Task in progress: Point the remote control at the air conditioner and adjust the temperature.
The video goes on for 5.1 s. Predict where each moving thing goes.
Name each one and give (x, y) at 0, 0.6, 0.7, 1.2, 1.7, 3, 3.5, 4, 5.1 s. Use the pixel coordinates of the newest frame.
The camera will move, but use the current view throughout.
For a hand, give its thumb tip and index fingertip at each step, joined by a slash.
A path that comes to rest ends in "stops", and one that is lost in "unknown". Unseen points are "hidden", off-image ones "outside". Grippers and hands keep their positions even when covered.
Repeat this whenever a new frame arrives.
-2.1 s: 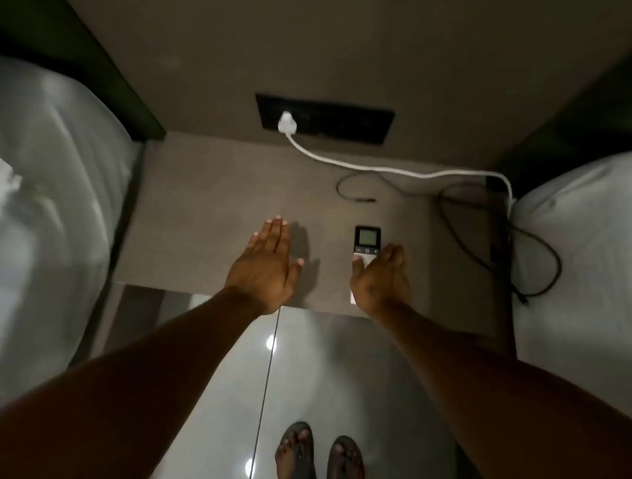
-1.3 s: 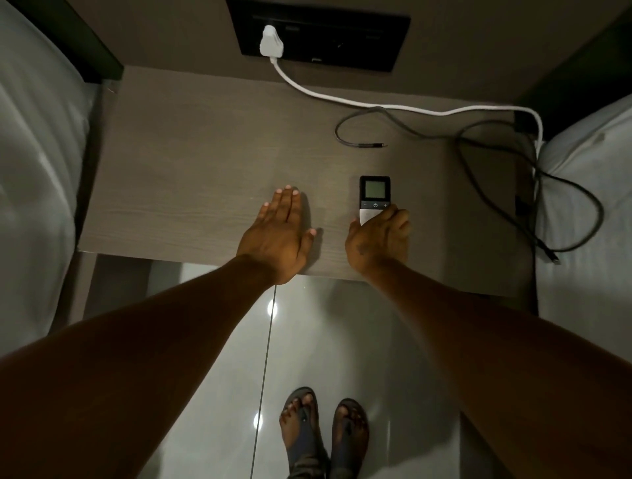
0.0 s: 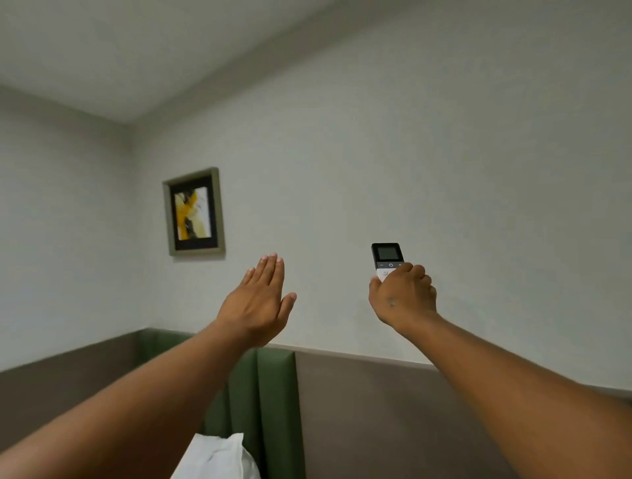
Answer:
white and black AC remote control: (391, 277) outside outside hidden hidden hidden hidden hidden hidden
left hand: (286, 287)/(272, 252) outside unknown
right hand: (373, 275)/(402, 272) outside outside unknown

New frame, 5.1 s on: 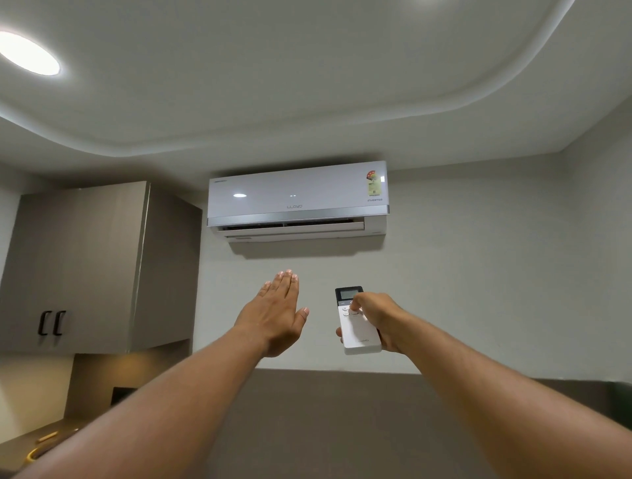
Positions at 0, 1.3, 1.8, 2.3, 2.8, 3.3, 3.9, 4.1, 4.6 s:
white and black AC remote control: (357, 319) (351, 310) stops
left hand: (304, 305)/(294, 273) (296, 304)/(287, 271) (296, 303)/(287, 270) (298, 303)/(289, 269) (296, 301)/(286, 266) stops
right hand: (357, 315)/(354, 313) (352, 304)/(346, 297) (354, 303)/(348, 296) (354, 302)/(347, 294) stops

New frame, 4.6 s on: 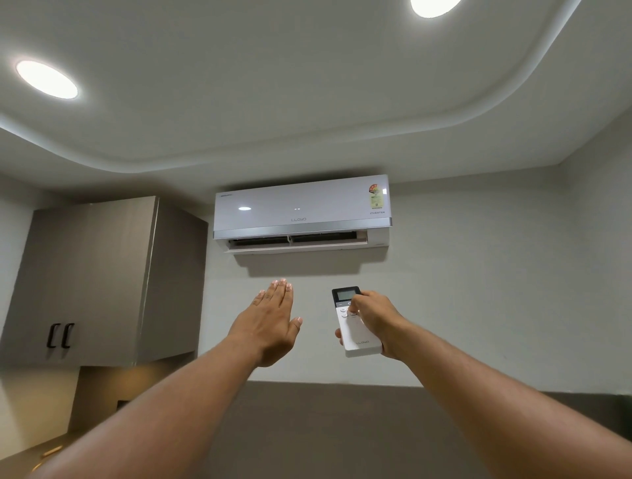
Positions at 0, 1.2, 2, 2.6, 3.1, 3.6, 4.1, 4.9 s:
left hand: (298, 315)/(290, 281) (293, 314)/(285, 281) (296, 313)/(287, 280) (295, 314)/(287, 281) (294, 313)/(286, 278) (291, 311)/(282, 278) (287, 312)/(278, 279) (284, 314)/(276, 281)

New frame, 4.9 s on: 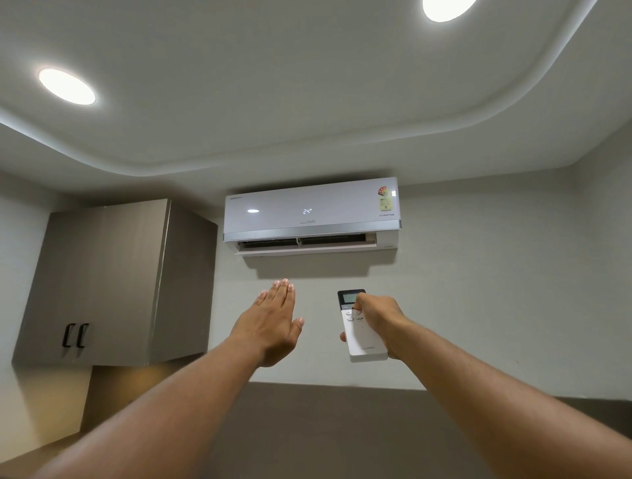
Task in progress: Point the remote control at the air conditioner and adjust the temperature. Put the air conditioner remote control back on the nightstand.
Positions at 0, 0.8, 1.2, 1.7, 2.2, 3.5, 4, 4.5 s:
white and black AC remote control: (360, 325) (362, 325) (380, 327) outside hidden hidden hidden hidden
left hand: (300, 315)/(291, 282) (304, 315)/(294, 282) (324, 318)/(313, 285) (567, 367)/(532, 323) unknown
right hand: (359, 314)/(356, 315) (361, 314)/(357, 315) (384, 318)/(379, 318) outside unknown

